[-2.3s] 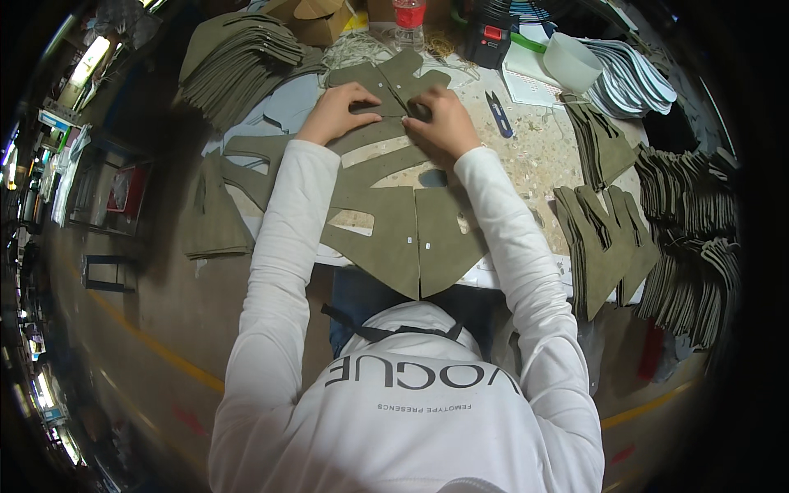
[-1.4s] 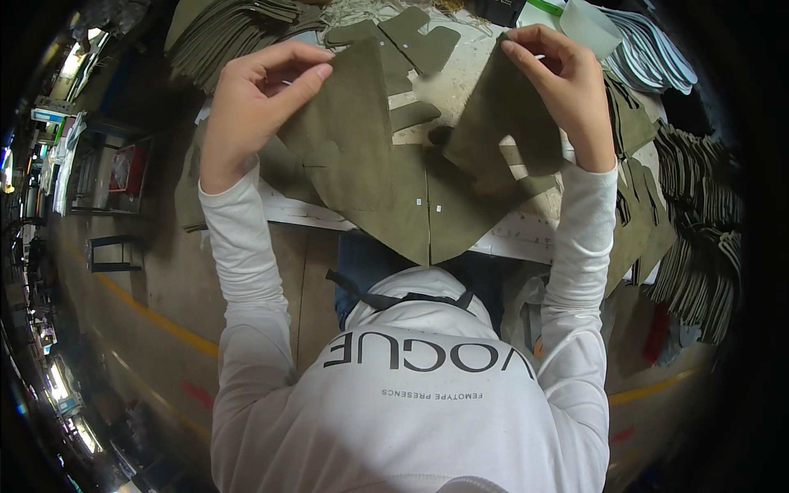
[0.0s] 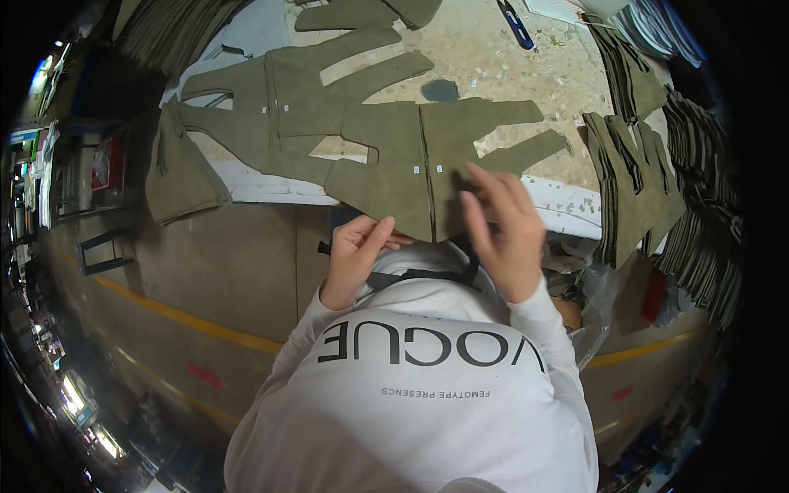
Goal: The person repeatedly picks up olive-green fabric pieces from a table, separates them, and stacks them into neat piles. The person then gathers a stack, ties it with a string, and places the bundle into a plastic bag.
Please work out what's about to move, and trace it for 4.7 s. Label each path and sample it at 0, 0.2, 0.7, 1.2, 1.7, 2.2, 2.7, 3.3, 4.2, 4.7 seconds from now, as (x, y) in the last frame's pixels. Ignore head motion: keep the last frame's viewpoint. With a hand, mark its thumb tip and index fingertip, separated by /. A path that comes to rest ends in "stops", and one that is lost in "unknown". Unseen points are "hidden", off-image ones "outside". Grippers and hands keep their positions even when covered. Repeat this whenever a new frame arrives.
olive fabric piece with long prongs: (471, 155) (467, 131) (519, 130) (393, 158) (429, 178) (665, 61) (626, 74) (640, 74) stops
olive fabric piece with short prongs: (392, 166) (379, 168) (413, 166) hidden hidden hidden hidden hidden hidden hidden
olive fabric piece with short prongs: (454, 154) (452, 129) (512, 132) hidden hidden hidden hidden hidden hidden hidden
olive fabric piece with long prongs: (302, 96) (302, 96) (302, 96) (302, 96) (302, 96) (302, 96) (302, 96) (302, 89) (396, 129) (484, 146)
left hand: (380, 222)/(396, 221) (366, 215)/(381, 207) (426, 235)/(438, 227) (413, 234)/(430, 219) (419, 234)/(439, 244) (397, 195)/(412, 195) (398, 200)/(413, 200) (294, 142)/(275, 138) (382, 187)/(362, 122) (455, 195)/(464, 131)
right hand: (469, 202)/(476, 170) (430, 180)/(444, 135) (517, 118)/(496, 65) (429, 168)/(425, 117) (448, 175)/(444, 134) unknown

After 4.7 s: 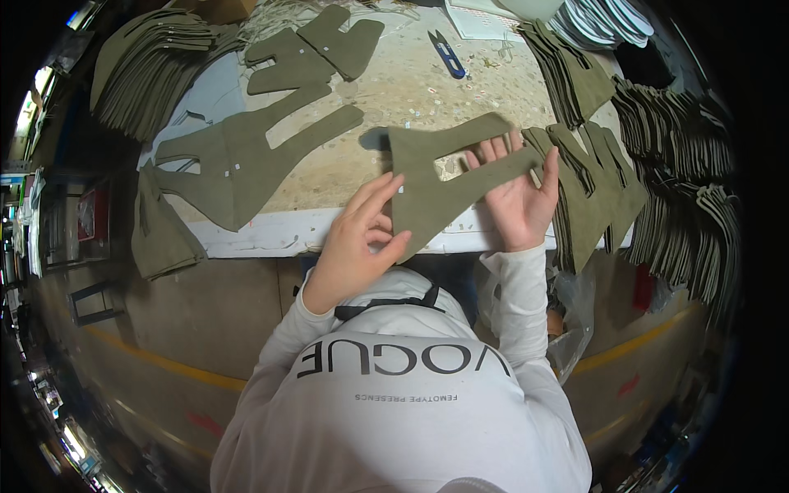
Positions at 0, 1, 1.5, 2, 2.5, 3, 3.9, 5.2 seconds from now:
olive fabric piece with long prongs: (425, 187) (416, 188) (408, 185) (408, 189) (410, 190) (410, 194) (415, 198) (569, 209)
olive fabric piece with long prongs: (213, 170) (214, 176) (291, 194) (253, 182) (288, 143) (360, 197) (358, 197) (350, 265)
left hand: (403, 238)/(403, 178) (225, 203)/(212, 195) (336, 221)/(345, 205) (249, 185)/(246, 177) (283, 191)/(297, 171) (369, 264)/(384, 253) (399, 201)/(385, 172) (340, 265)/(318, 194)
right hand: (558, 151)/(504, 124) (437, 180)/(441, 141) (410, 258)/(394, 225) (420, 253)/(400, 232) (417, 254)/(399, 231) (428, 262)/(408, 240) (444, 259)/(432, 237) (621, 213)/(612, 160)

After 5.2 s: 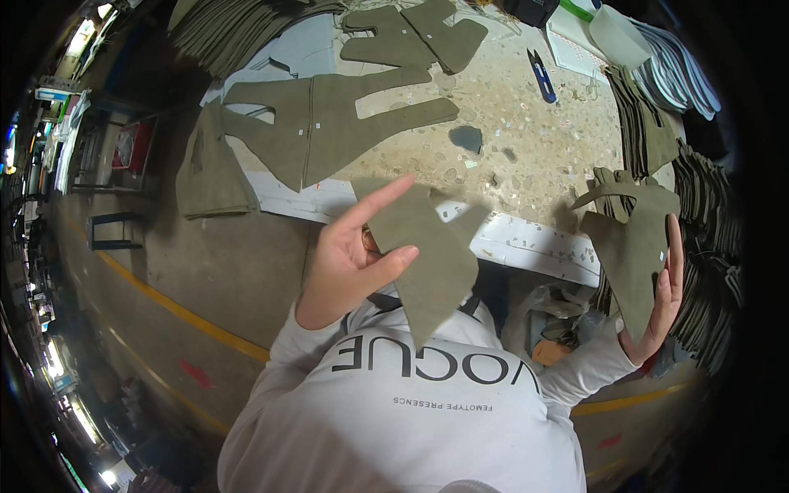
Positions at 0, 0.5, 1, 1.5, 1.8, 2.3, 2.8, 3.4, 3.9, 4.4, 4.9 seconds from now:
olive fabric piece with long prongs: (632, 253) (646, 285) (556, 195) (524, 216) (529, 221) (529, 221) (529, 221) (529, 221) (529, 221) (529, 221) hidden
olive fabric piece with long prongs: (425, 253) (457, 152) (431, 205) (435, 208) (435, 209) (435, 209) (435, 209) (435, 209) (435, 209) hidden hidden
olive fabric piece with short prongs: (392, 39) (392, 39) (392, 39) (392, 39) (392, 39) (391, 40) (391, 42) (295, 19) (262, 157) (255, 181) (508, 217)
olive fabric piece with short prongs: (449, 39) (449, 39) (449, 39) (449, 39) (449, 39) (447, 39) (447, 41) (562, 66) (432, 194) (432, 208) (419, 199)
left hand: (415, 250)/(406, 174) (451, 179)/(420, 102) (385, 210)/(367, 168) (434, 263)/(430, 259) (390, 187)/(386, 184) (364, 59)/(342, 47) (370, 50)/(356, 42) (277, 6)/(280, 2) (219, 153)/(221, 133) (230, 169)/(223, 143) (489, 232)/(506, 186)
right hand: (666, 269)/(667, 219) (655, 313)/(664, 241) (547, 234)/(582, 194) (512, 249)/(522, 225) (546, 233)/(549, 209) (476, 38)/(487, 21) (477, 39)/(483, 27) (562, 39)/(544, 16) (461, 211)/(459, 164) (465, 245)/(465, 198) (598, 201)/(587, 178)

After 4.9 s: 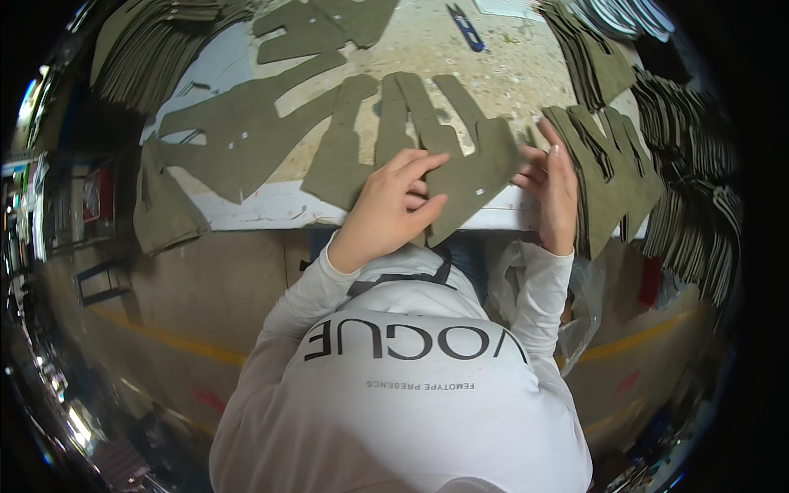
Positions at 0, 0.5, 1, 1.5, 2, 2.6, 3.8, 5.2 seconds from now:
olive fabric piece with short prongs: (459, 179) (459, 186) (456, 194) (513, 175) (616, 191) (450, 154) (473, 167) (465, 164)
olive fabric piece with short prongs: (360, 182) (360, 182) (369, 188) (304, 167) (347, 161) (338, 167) (373, 153) (336, 177)
left hand: (437, 200)/(445, 147) (413, 207)/(408, 162) (325, 206)/(303, 190) (286, 173)/(269, 134) (327, 158)/(335, 107) (288, 190)/(287, 166) (346, 169)/(359, 109) (291, 190)/(292, 162)
right hand: (553, 143)/(538, 121) (511, 165)/(513, 146) (482, 187)/(518, 139) (538, 175)/(553, 141) (652, 193)/(657, 150) (465, 146)/(449, 101) (498, 204)/(501, 172) (487, 163)/(472, 122)

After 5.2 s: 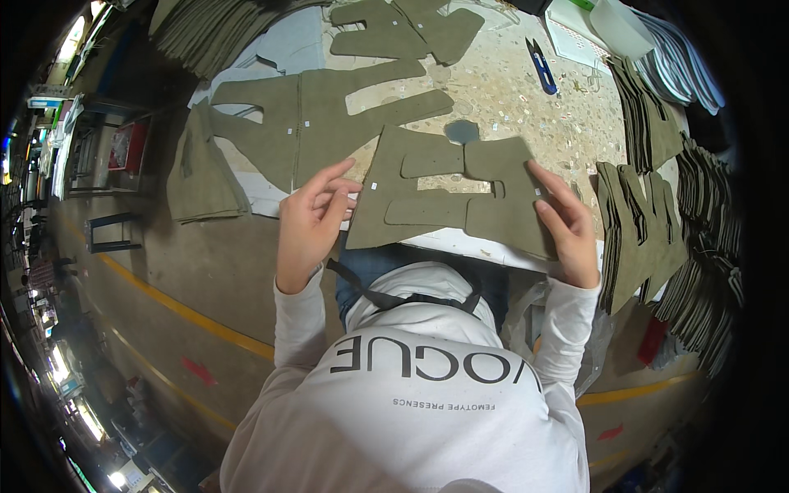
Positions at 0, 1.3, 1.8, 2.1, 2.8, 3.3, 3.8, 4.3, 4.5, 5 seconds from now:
olive fabric piece with long prongs: hidden (558, 153) (451, 190) (437, 189) (429, 185) (199, 182) stops
olive fabric piece with short prongs: (515, 200) (560, 156) hidden hidden hidden hidden hidden hidden hidden hidden
olive fabric piece with short prongs: (388, 185) (414, 219) (392, 215) (386, 216) hidden hidden hidden hidden hidden hidden
olive fabric piece with long prongs: (279, 127) (279, 127) (279, 127) (279, 127) (279, 127) (279, 127) (279, 127) (280, 127) (243, 131) (330, 90)
olive fabric piece with long prongs: (324, 121) (324, 121) (324, 121) (324, 121) (324, 121) (324, 121) (324, 121) (323, 117) (365, 48) (607, 71)
left hand: (345, 190)/(350, 162) (383, 239)/(386, 187) (383, 239)/(384, 188) (383, 240)/(385, 188) (407, 206)/(428, 148) (198, 188)/(171, 186) (247, 187)/(216, 167) (278, 176)/(275, 169) (240, 133)/(234, 129) (362, 88)/(366, 73)
right hand: (541, 206)/(535, 163) (533, 214)/(526, 157) (425, 253)/(418, 192) (413, 249)/(411, 203) (514, 167)/(503, 146) (519, 168)/(509, 152) (414, 161)/(401, 140) (338, 135)/(337, 126) (404, 36)/(397, 40) (613, 80)/(612, 76)

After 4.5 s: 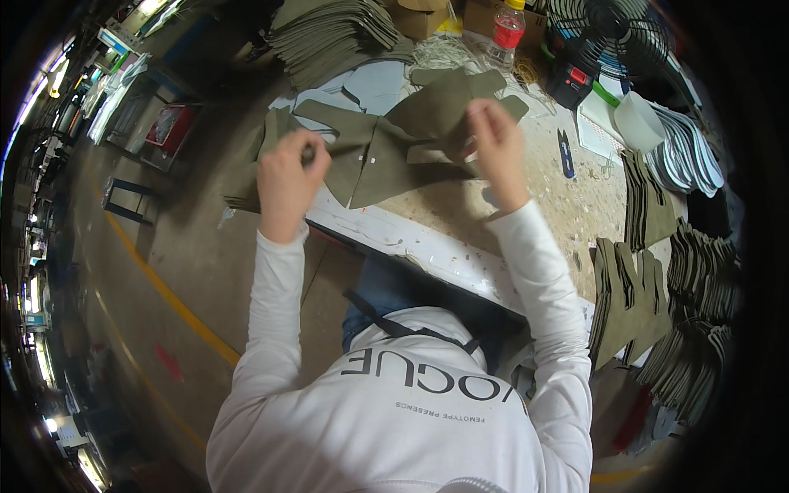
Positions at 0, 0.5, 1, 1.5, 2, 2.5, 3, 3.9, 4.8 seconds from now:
olive fabric piece with long prongs: (323, 145) (409, 136) (471, 227) (469, 234) (472, 231) (472, 235) (472, 235) (472, 235) hidden
olive fabric piece with long prongs: (438, 111) (614, 160) (516, 247) (513, 248) (511, 250) (516, 252) (516, 252) (516, 252) hidden
olive fabric piece with short prongs: (450, 100) (450, 100) (450, 100) (450, 100) (450, 100) (454, 98) (450, 94) (435, 157) (470, 236)
olive fabric piece with short prongs: (496, 108) (496, 108) (496, 108) (496, 108) (496, 108) (496, 108) (492, 100) (598, 209) (519, 246)
left hand: (322, 145)/(317, 140) (435, 142)/(441, 131) (467, 298)/(478, 287) (472, 313)/(492, 292) (466, 305)/(489, 266) (474, 114)/(473, 105) (463, 120)/(463, 110) (436, 136)/(439, 124) (457, 290)/(475, 281)
right hand: (469, 110)/(462, 111) (618, 167)/(618, 164) (525, 295)/(523, 285) (525, 292)/(538, 261) (499, 261)/(517, 219) (513, 152)/(510, 130) (495, 137)/(496, 131) (619, 194)/(622, 183) (491, 311)/(492, 294)

